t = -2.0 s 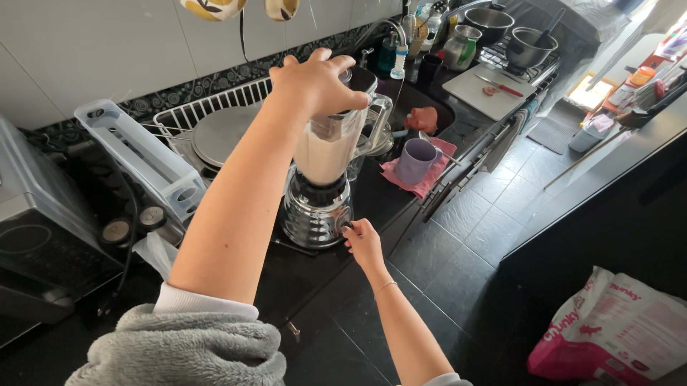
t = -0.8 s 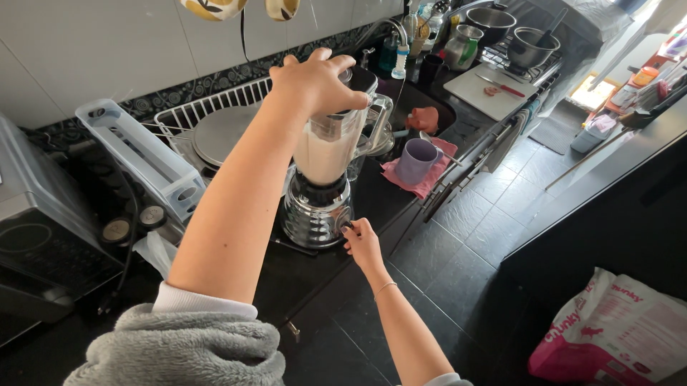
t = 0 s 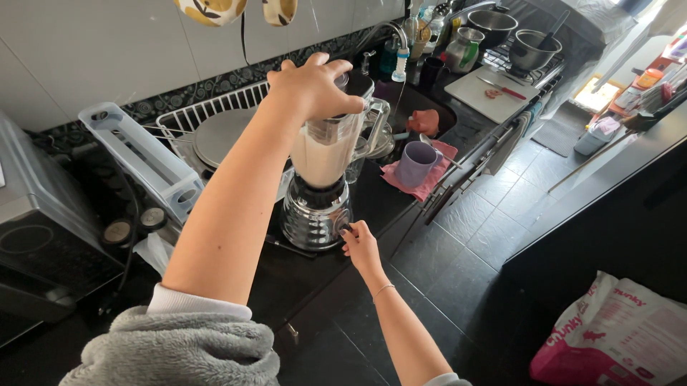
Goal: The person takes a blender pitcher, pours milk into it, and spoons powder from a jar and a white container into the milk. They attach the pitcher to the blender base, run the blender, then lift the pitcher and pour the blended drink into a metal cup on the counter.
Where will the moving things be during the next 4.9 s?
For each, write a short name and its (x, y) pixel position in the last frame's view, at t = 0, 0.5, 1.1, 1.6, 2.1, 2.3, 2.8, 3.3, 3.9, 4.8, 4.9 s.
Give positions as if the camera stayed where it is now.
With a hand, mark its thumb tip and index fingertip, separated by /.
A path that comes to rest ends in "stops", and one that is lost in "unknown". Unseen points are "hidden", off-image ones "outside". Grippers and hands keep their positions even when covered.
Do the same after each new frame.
black blender lid with clear cap: (341, 86) (343, 85) (343, 88) (343, 88) (340, 90) (341, 90) (341, 88) (337, 87) (334, 87) (326, 94) (327, 78)
left hand: (357, 111)/(345, 63) (358, 112)/(347, 64) (360, 113)/(348, 66) (360, 114)/(348, 68) (358, 115)/(347, 68) (359, 115)/(348, 68) (362, 113)/(347, 66) (357, 76)/(327, 58) (329, 82)/(319, 63) (336, 100)/(322, 72) (334, 86)/(319, 53)
right hand: (342, 231)/(347, 229) (343, 232)/(347, 230) (344, 232)/(348, 230) (345, 234)/(351, 230) (347, 234)/(353, 229) (348, 234)/(353, 228) (364, 249)/(361, 232) (385, 324)/(381, 321) (357, 249)/(352, 247) (367, 142)/(358, 146) (367, 143)/(358, 147)

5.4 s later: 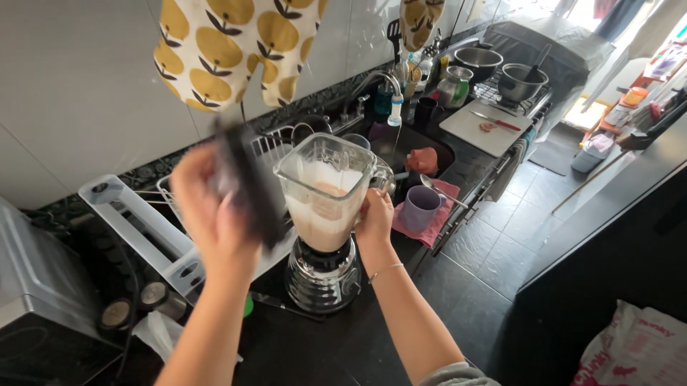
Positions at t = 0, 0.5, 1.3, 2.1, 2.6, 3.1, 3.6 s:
glass blender pitcher: (326, 195) (340, 171) (549, 221) (560, 132) (544, 58) (514, 44) (500, 47)
black blender lid with clear cap: (249, 182) (200, 283) (443, 248) (506, 156) (491, 111) (486, 100) (478, 104)
left hand: (236, 204)/(213, 157) (203, 288)/(180, 262) (427, 242)/(438, 232) (476, 150)/(502, 141) (471, 109)/(486, 105) (470, 97)/(478, 95) (462, 102)/(468, 100)
right hand: (369, 189)/(372, 196) (385, 172)/(389, 176) (581, 219)/(570, 208) (592, 131)/(586, 128) (564, 64)/(568, 63) (528, 40)/(532, 43) (508, 37)/(513, 39)

